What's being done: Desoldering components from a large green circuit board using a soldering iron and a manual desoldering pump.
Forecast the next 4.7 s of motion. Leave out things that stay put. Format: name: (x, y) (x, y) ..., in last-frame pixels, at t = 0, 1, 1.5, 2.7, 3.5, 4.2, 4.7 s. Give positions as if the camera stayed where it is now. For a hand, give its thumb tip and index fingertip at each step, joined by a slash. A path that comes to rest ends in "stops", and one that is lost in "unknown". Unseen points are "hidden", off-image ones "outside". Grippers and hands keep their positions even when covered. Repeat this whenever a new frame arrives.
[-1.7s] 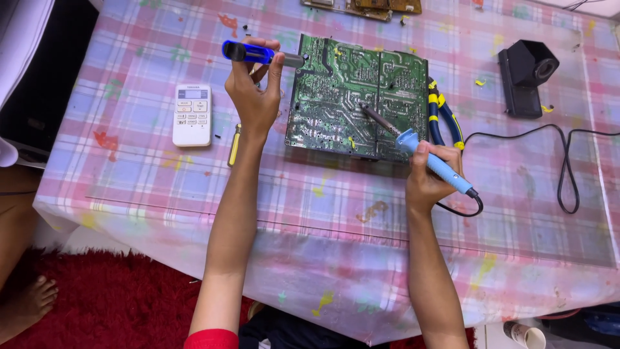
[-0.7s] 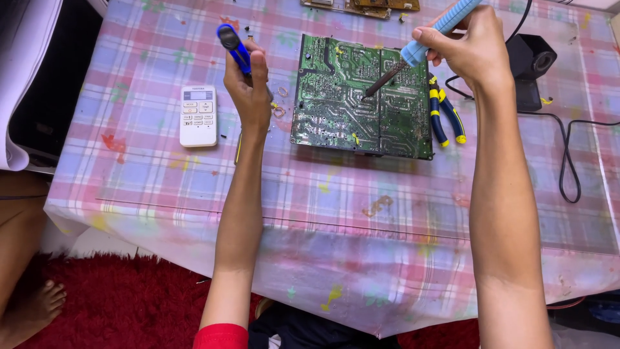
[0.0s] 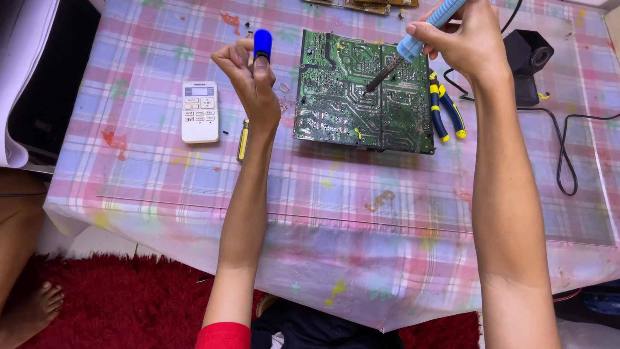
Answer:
light blue soldering iron: (422, 37) (423, 39) (442, 58) (443, 113) (438, 66) (446, 117) (443, 116)
blue and silver desoldering pump: (262, 56) (256, 49) (302, 58) (318, 67) (316, 66) (304, 60) (307, 62)
left hand: (259, 56)/(244, 64) (273, 46)/(259, 33) (317, 62)/(298, 44) (334, 71)/(314, 54) (330, 70)/(312, 52) (321, 64)/(298, 47) (326, 66)/(302, 48)
right hand: (409, 28)/(419, 30) (412, 31)/(422, 32) (435, 43)/(435, 54) (452, 98)/(450, 113) (434, 51)/(434, 63) (461, 103)/(458, 118) (456, 104)/(452, 118)

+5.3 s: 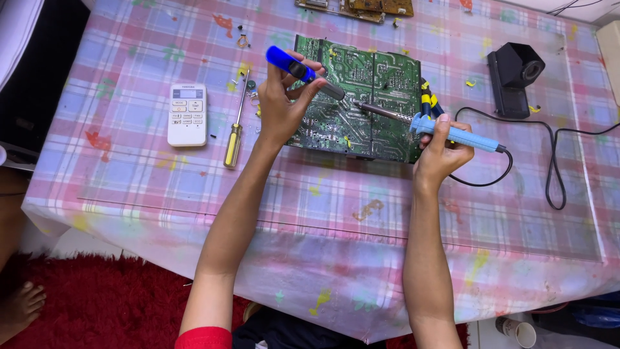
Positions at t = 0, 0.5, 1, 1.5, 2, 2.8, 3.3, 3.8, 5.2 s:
light blue soldering iron: (431, 127) (428, 131) (395, 154) (406, 152) (416, 149) (420, 146) (423, 142) (418, 144) (424, 147)
blue and silver desoldering pump: (306, 74) (315, 80) (310, 76) (303, 72) (304, 73) (307, 74) (307, 75) (309, 76) (325, 86)
left hand: (325, 81)/(303, 60) (333, 88)/(313, 66) (330, 84)/(309, 63) (322, 78)/(301, 59) (323, 78)/(301, 60) (325, 81)/(304, 61) (326, 81)/(304, 61) (327, 82)/(307, 62) (343, 97)/(324, 74)
right hand: (446, 116)/(440, 128) (442, 121)/(439, 135) (398, 149)/(401, 156) (414, 145)/(415, 157) (426, 141)/(426, 152) (434, 138)/(431, 150) (438, 135)/(433, 145) (430, 137)/(428, 150) (436, 139)/(433, 151)

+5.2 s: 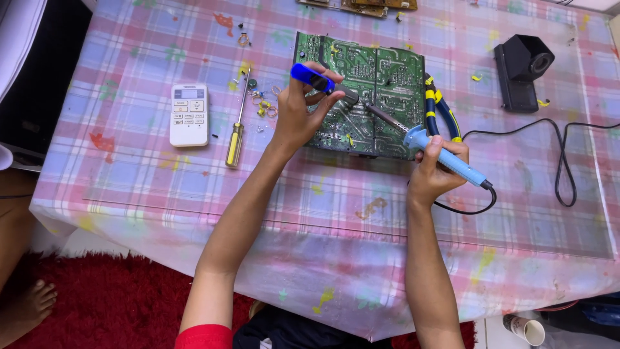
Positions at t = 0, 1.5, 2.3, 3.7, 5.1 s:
light blue soldering iron: (426, 144) (425, 139) (431, 141) (421, 83) (416, 59)
blue and silver desoldering pump: (325, 84) (248, 53) (247, 53) (245, 53) (260, 76)
left hand: (343, 95)/(324, 73) (260, 46)/(235, 40) (257, 46)/(233, 40) (256, 47)/(230, 39) (284, 86)/(269, 87)
right hand: (439, 137)/(436, 149) (437, 131)/(435, 144) (445, 133)/(441, 144) (400, 76)/(413, 83) (402, 57)/(410, 59)

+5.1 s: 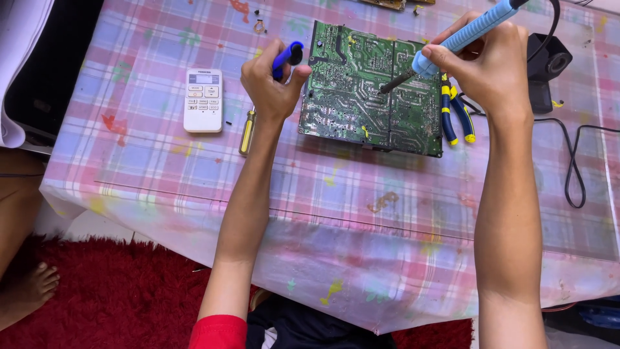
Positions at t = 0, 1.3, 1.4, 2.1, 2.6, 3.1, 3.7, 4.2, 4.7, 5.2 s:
light blue soldering iron: (442, 50) (450, 54) (459, 66) (460, 115) (461, 118) (463, 115) (460, 52) (450, 37) (468, 81) (460, 117)
blue and silver desoldering pump: (282, 61) (272, 51) (272, 45) (268, 48) (271, 49) (274, 48) (292, 51) (298, 48) (310, 48) (312, 48)
left hand: (308, 72)/(289, 74) (289, 47)/(265, 37) (294, 44)/(255, 18) (283, 40)/(268, 30) (288, 43)/(268, 27) (289, 43)/(268, 26) (306, 46)/(286, 25) (311, 44)/(289, 13) (325, 49)/(291, 14) (325, 51)/(295, 18)
right hand: (428, 48)/(435, 50) (436, 40)/(445, 46) (454, 48)/(458, 57) (473, 101)/(470, 118) (475, 104)/(471, 121) (477, 100)/(474, 118) (462, 28)/(464, 51) (438, 34)/(444, 36) (479, 63)/(498, 72) (476, 106)/(476, 124)

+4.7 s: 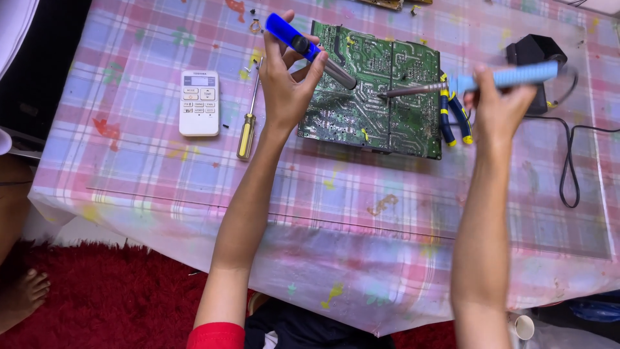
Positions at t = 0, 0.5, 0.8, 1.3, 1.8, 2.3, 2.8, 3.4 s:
light blue soldering iron: (468, 83) (460, 120) (459, 120) (460, 120) (467, 96) (458, 49) (455, 44) (453, 44)
right hand: (479, 66)/(498, 75) (475, 109)/(475, 127) (475, 110)/(474, 128) (476, 109)/(474, 128) (480, 78)/(486, 94) (461, 29)/(473, 39) (454, 30)/(466, 33) (446, 35)/(457, 41)

